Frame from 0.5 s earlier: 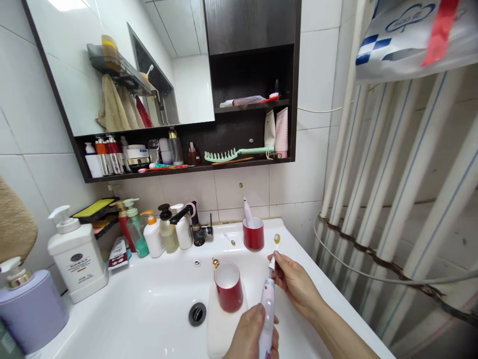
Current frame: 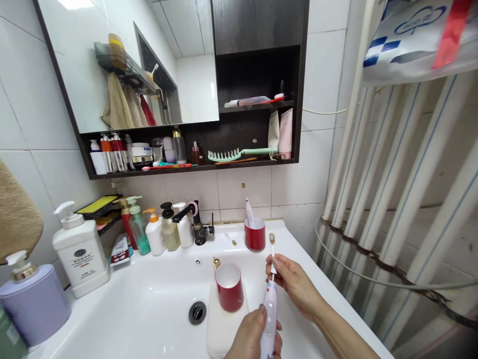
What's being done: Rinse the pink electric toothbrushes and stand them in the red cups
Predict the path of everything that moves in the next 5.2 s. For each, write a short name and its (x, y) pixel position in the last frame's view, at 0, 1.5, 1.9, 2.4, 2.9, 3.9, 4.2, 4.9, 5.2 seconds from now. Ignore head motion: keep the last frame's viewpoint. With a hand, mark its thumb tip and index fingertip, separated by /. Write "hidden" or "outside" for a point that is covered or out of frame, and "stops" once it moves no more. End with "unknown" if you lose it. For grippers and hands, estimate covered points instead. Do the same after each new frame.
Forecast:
red cup with gold ornament: (229, 287) (229, 287) (229, 287) (234, 295) (269, 279) (280, 237) stops
red cup with gold ornament: (255, 234) (255, 234) (255, 234) (255, 234) (255, 234) (256, 233) (258, 249) (241, 298) (232, 290)
pink cartoon electric toothbrush: (269, 319) (262, 314) (245, 280) (227, 270) (258, 248) (283, 216) stops
pink and blue electric toothbrush: (250, 214) (250, 214) (250, 214) (250, 214) (250, 214) (251, 210) (254, 229) (233, 264) (251, 291)
white toothbrush head: (273, 251) (267, 249) (266, 223) (226, 232) (259, 212) (288, 191) stops
toothbrush head with metallic ring: (245, 192) (245, 192) (245, 192) (245, 192) (245, 192) (246, 191) (251, 200) (241, 218) (260, 223)
left hand: (256, 299)/(278, 325) (251, 293)/(269, 313) (225, 275)/(231, 277) (223, 302)/(233, 292) (263, 288)/(273, 278) (269, 232)/(270, 223) (257, 255)/(259, 247) (233, 308)/(239, 295) (242, 282)/(251, 289)
right hand: (273, 256)/(268, 263) (266, 262)/(259, 269) (255, 242)/(247, 240) (223, 248)/(220, 252) (278, 270)/(273, 258) (295, 243)/(296, 231) unknown

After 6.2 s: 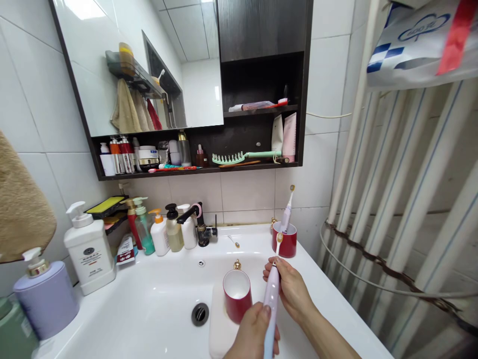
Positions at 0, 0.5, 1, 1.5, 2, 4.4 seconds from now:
pink and blue electric toothbrush: (270, 311) (272, 312) (247, 290) (243, 282) (243, 286) (277, 311)
white toothbrush head: (233, 240) (233, 240) (233, 240) (233, 240) (236, 241) (288, 253)
toothbrush head with metallic ring: (278, 248) (281, 248) (242, 240) hidden hidden (241, 244)
left hand: (269, 303)/(272, 320) (271, 308)/(274, 325) (244, 283)/(252, 301) (239, 276)/(248, 293) (240, 277)/(248, 294) (272, 311)/(277, 329)
right hand: (274, 257)/(270, 261) (280, 255)/(275, 257) (243, 246)/(244, 251) (234, 239)/(237, 241) (235, 249)/(238, 248) (284, 248)/(284, 253)

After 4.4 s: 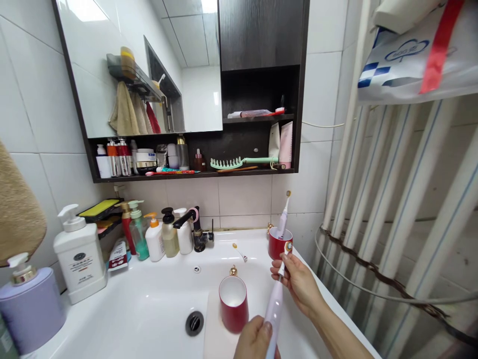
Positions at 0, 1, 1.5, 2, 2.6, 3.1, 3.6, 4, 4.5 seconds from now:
red cup with gold ornament: (279, 243) (279, 243) (279, 243) (279, 243) (280, 246) (274, 243) (280, 249) (293, 260) (277, 247)
red cup with gold ornament: (233, 304) (233, 304) (233, 304) (240, 312) (261, 249) (262, 241) (255, 244) stops
pink cartoon electric toothbrush: (282, 223) (282, 223) (282, 223) (282, 223) (283, 225) (287, 227) (295, 228) (295, 228) (291, 227)
pink and blue electric toothbrush: (273, 319) (264, 313) (244, 282) (236, 281) (256, 227) (258, 220) (249, 220) stops
white toothbrush head: (287, 200) (287, 200) (287, 200) (287, 200) (289, 200) (300, 205) (308, 206) (308, 206) (300, 205)
white toothbrush head: (285, 259) (271, 252) (265, 226) (236, 241) (250, 199) (254, 196) (244, 198) stops
left hand: (268, 319)/(273, 338) (262, 312)/(267, 328) (232, 284)/(234, 282) (232, 318)/(239, 308) (259, 253)/(262, 248) (262, 244)/(264, 238) (259, 235)/(240, 210) (243, 230)/(249, 229) (231, 271)/(247, 310)
right hand: (281, 254)/(280, 259) (267, 262)/(264, 271) (250, 257)/(246, 251) (233, 268)/(232, 272) (282, 241)/(281, 239) (277, 239)/(277, 242) (267, 233)/(274, 206) (268, 235)/(261, 220) (278, 232)/(278, 244)

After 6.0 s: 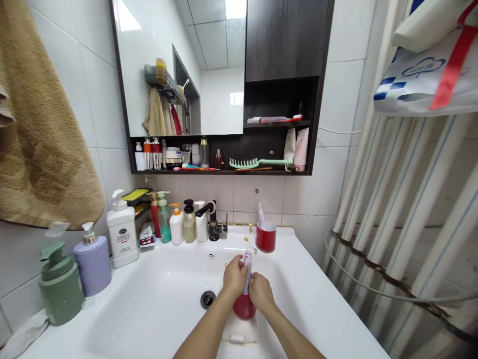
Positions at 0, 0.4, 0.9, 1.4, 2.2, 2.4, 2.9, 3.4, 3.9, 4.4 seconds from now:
red cup with gold ornament: (244, 303) (240, 286) stops
pink cartoon electric toothbrush: (247, 272) (236, 253) (269, 292) (271, 288) (275, 289) (274, 290) (275, 292) (275, 291) (253, 280) (254, 271)
white toothbrush head: (250, 237) (240, 223) (271, 240) (277, 244) (280, 244) (280, 244) (281, 244) (282, 243) (260, 246) (245, 241)
left hand: (245, 266)/(244, 255) (241, 251)/(235, 239) (276, 289)/(272, 284) (277, 294)/(276, 298) (281, 298)/(278, 303) (281, 299)/(277, 303) (280, 302)/(278, 304) (282, 302)/(279, 307) (257, 275)/(257, 283) (259, 274)/(259, 281)
right hand: (254, 279)/(248, 283) (249, 260)/(247, 253) (268, 250)/(263, 251) (275, 251)/(271, 255) (278, 250)/(275, 254) (278, 251)/(275, 255) (278, 250)/(276, 254) (281, 249)/(279, 252) (263, 252)/(261, 253) (244, 239)/(244, 237)

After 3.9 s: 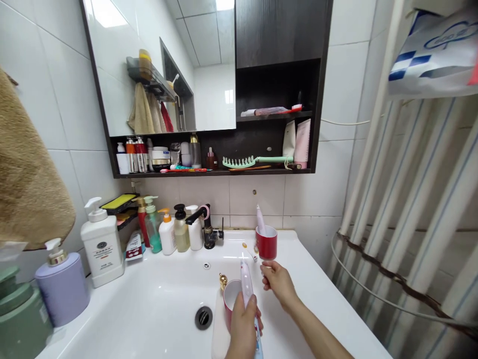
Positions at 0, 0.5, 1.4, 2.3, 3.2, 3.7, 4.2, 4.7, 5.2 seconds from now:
red cup with gold ornament: (232, 301) (232, 301) (232, 301) (232, 301) (232, 301) (232, 301) (232, 301) (241, 319) (270, 307)
pink cartoon electric toothbrush: (250, 304) (249, 290) (278, 320) (281, 320) (277, 319) (276, 318) (257, 294) (236, 293) (263, 272)
white toothbrush head: (259, 257) (242, 249) (239, 251) stops
toothbrush head with metallic ring: (249, 251) (249, 251) (296, 261) (287, 264) (282, 262) (279, 259) (270, 243) (236, 249) (257, 231)
left hand: (256, 295)/(256, 304) (258, 294)/(258, 302) (282, 325)/(280, 327) (287, 328)/(285, 336) (284, 328)/(282, 331) (284, 324)/(283, 331) (262, 299)/(260, 286) (232, 327)/(240, 312) (262, 309)/(271, 310)
right hand: (262, 264)/(260, 264) (241, 247)/(242, 245) (291, 259)/(292, 266) (283, 266)/(286, 278) (279, 267)/(280, 282) (277, 266)/(276, 281) (261, 265)/(257, 255) (234, 267)/(232, 266) (267, 279)/(264, 261)

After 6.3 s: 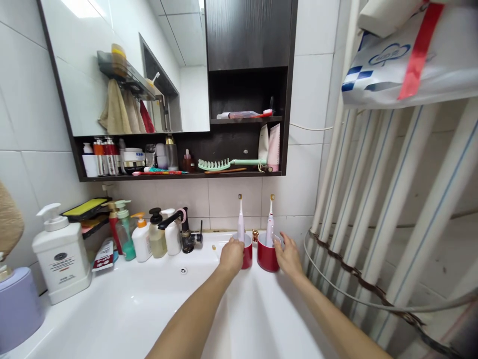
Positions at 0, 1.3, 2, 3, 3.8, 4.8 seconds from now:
red cup with gold ornament: (268, 253) (262, 246) stops
red cup with gold ornament: (244, 252) (215, 314) (212, 302) stops
pink and blue electric toothbrush: (240, 229) (208, 282) (229, 323) (236, 324) (229, 312) (218, 298)
white toothbrush head: (240, 203) (206, 242) (237, 265) (250, 258) (239, 250) (217, 245)
left hand: (247, 252)/(244, 247) (200, 305)/(204, 294) (226, 304)/(239, 323) (232, 308)/(241, 330) (228, 307)/(236, 323) (215, 296)/(226, 310)
right hand: (276, 239)/(279, 232) (203, 271)/(204, 262) (240, 268)/(232, 267) (247, 268)/(243, 272) (241, 258)/(240, 257) (219, 254)/(218, 255)

